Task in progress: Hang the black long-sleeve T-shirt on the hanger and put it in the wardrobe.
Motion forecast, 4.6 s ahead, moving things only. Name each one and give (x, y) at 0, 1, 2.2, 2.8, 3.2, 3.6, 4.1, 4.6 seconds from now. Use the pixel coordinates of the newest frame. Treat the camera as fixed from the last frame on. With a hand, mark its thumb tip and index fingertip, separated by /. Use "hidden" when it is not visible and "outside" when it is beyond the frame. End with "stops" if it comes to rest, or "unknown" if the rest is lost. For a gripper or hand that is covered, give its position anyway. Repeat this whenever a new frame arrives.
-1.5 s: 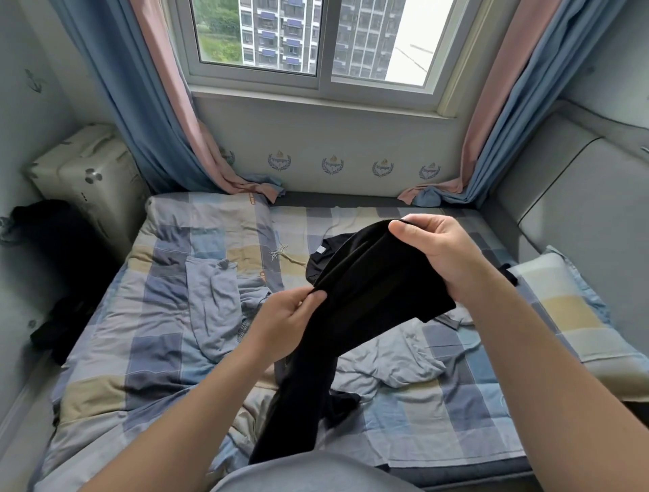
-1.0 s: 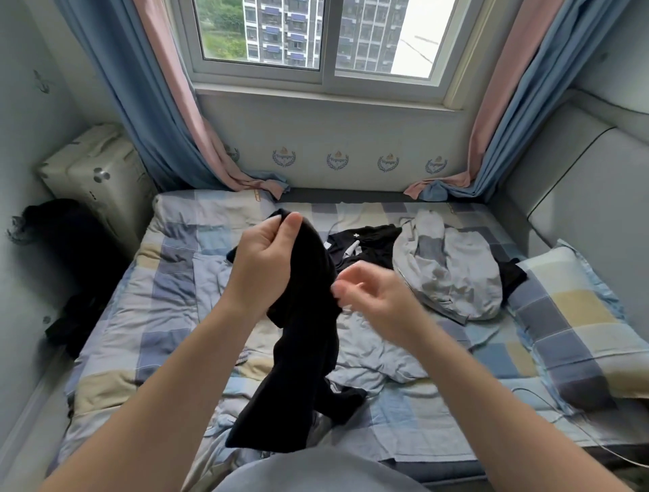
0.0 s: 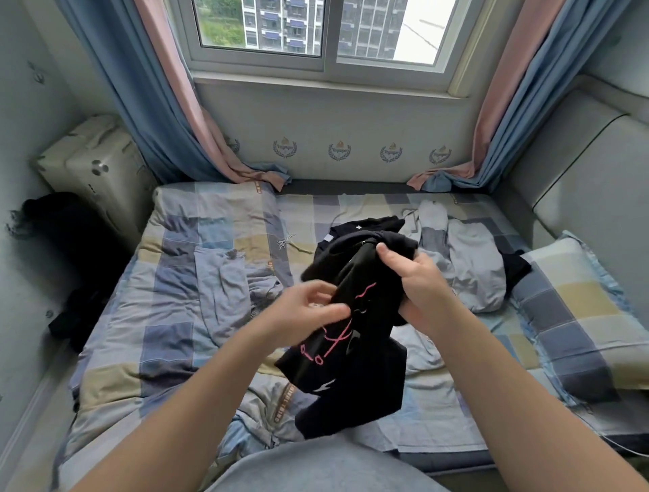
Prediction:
black long-sleeve T-shirt: (355, 330) (275, 326) (333, 302) (278, 332) (331, 343) (333, 340) (312, 364) (433, 423)
left hand: (347, 311)/(345, 298) (280, 229)/(299, 249) (288, 259)/(300, 264) (254, 247)/(263, 251) (328, 277)/(318, 272) (272, 283)/(292, 278) (252, 302)/(266, 299) (385, 349)/(380, 365)
right hand: (377, 247)/(365, 246) (307, 310)/(307, 291) (370, 240)/(373, 220) (358, 277)/(350, 278) (326, 261)/(334, 269) (345, 275)/(358, 274) (408, 318)/(393, 311) (537, 420)/(532, 429)

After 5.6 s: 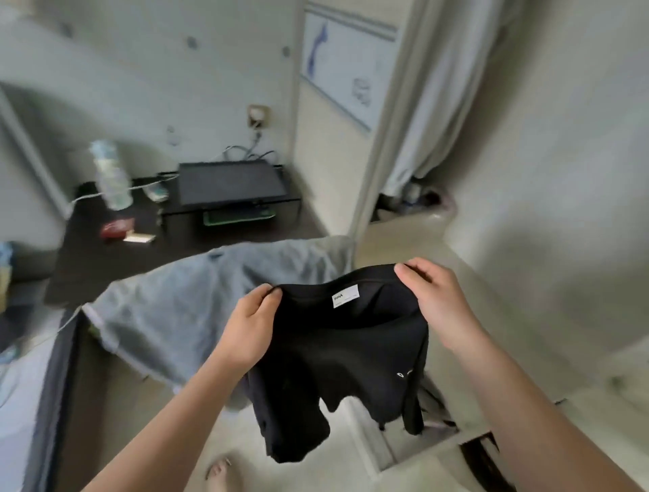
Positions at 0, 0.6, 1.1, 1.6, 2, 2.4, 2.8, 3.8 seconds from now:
black long-sleeve T-shirt: (340, 355) (465, 159) outside outside outside outside outside outside
left hand: (278, 288)/(284, 310) (477, 34)/(467, 63) outside outside outside outside outside unknown
right hand: (394, 265)/(404, 285) (616, 48)/(605, 74) outside unknown

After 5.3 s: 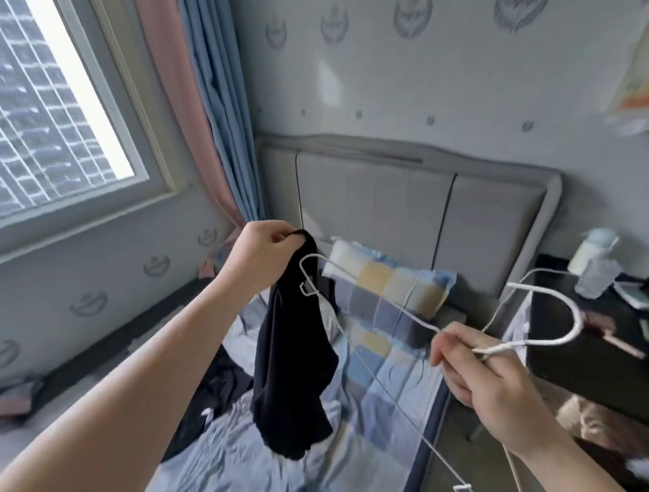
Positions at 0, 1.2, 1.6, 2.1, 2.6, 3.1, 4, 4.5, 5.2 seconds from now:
black long-sleeve T-shirt: (292, 355) (334, 402) (345, 433) (346, 433) (347, 426) (329, 440) (385, 443) (401, 458) (354, 433)
white wire hanger: (426, 365) (427, 393) (414, 385) (380, 341) (362, 340) (342, 358) (401, 375) (429, 374) (429, 385)
left hand: (301, 237)/(303, 252) (355, 339)/(350, 340) (390, 354)/(384, 360) (359, 328)/(356, 346) (346, 330)/(341, 350) (325, 343)/(325, 356) (347, 365)/(356, 365) (333, 352)/(336, 365) (293, 336)/(304, 336)
right hand: (445, 341)/(435, 368) (416, 348)/(415, 375) (417, 346)/(418, 382) (405, 382)/(399, 368) (377, 408)/(379, 410) (428, 426)/(430, 434) (402, 367)/(414, 372) (431, 359)/(440, 389) (431, 371)/(463, 406)

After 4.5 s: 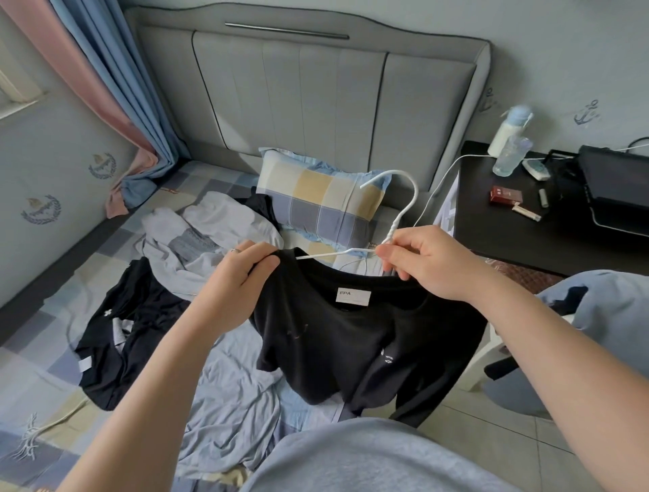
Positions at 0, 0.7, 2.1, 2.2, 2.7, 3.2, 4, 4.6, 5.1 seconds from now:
black long-sleeve T-shirt: (355, 340) (306, 330) (310, 323) (314, 322) (425, 336) outside outside outside outside
white wire hanger: (375, 259) (376, 270) (295, 239) (294, 231) (442, 248) outside hidden hidden hidden
left hand: (273, 258)/(279, 271) (222, 250)/(236, 247) (207, 260)/(214, 255) (208, 256)/(219, 253) (339, 242)/(359, 240) (634, 347)/(642, 352) outside outside unknown
right hand: (376, 244)/(387, 270) (377, 256)/(409, 282) (442, 259)/(432, 263) (456, 267)/(438, 266) (538, 314)/(531, 312) outside outside outside unknown

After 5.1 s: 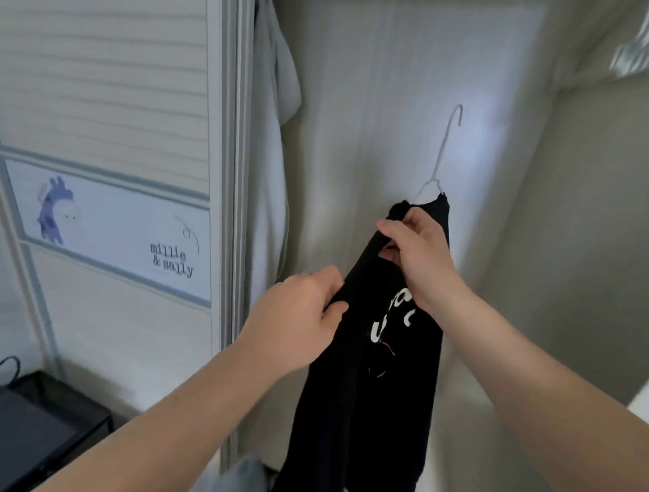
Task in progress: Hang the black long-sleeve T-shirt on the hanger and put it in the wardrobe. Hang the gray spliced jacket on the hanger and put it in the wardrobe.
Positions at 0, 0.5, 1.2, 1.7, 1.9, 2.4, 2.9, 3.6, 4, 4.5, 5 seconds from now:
black long-sleeve T-shirt: (370, 365) (377, 178) (398, 130) (388, 138) (366, 141) (307, 131) (282, 154) (327, 196) hidden hidden hidden
white wire hanger: (428, 191) (437, 7) outside outside outside outside outside hidden hidden hidden hidden
left hand: (343, 301)/(333, 305) (364, 113)/(361, 113) (396, 83)/(400, 69) (362, 114)/(369, 106) (341, 110)/(350, 102) (290, 101)/(300, 93) (274, 102)/(285, 94) (75, 357)/(6, 293) unknown
right hand: (378, 224)/(389, 228) (400, 51)/(411, 53) (426, 9)/(428, 15) (405, 32)/(414, 26) (384, 33)/(381, 25) (329, 36)/(312, 31) (296, 48)/(295, 23) (164, 310)/(106, 239) unknown

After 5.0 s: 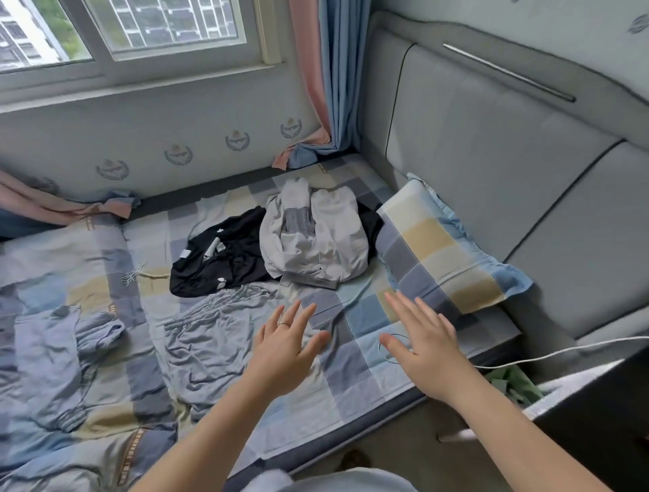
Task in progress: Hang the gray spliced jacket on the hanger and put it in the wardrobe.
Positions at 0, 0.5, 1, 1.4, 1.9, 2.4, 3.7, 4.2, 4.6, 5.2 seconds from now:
gray spliced jacket: (312, 233) (312, 233) (312, 233) (312, 233) (312, 233) (315, 221) (305, 267) (293, 242) (301, 252) (289, 277)
left hand: (323, 330)/(314, 302) (301, 266)/(295, 254) (290, 228)/(286, 222) (310, 208)/(301, 199) (309, 215)/(301, 208) (308, 214)/(300, 209) (290, 295)/(291, 294) (299, 263)/(302, 258) (306, 285)/(308, 279) (296, 251)/(286, 256)
right hand: (382, 332)/(385, 291) (347, 265)/(354, 237) (318, 224)/(323, 209) (321, 209)/(323, 198) (314, 194)/(318, 186) (319, 198)/(323, 200) (315, 264)/(316, 268) (300, 250)/(298, 246) (319, 254)/(317, 253) (333, 218)/(330, 219)

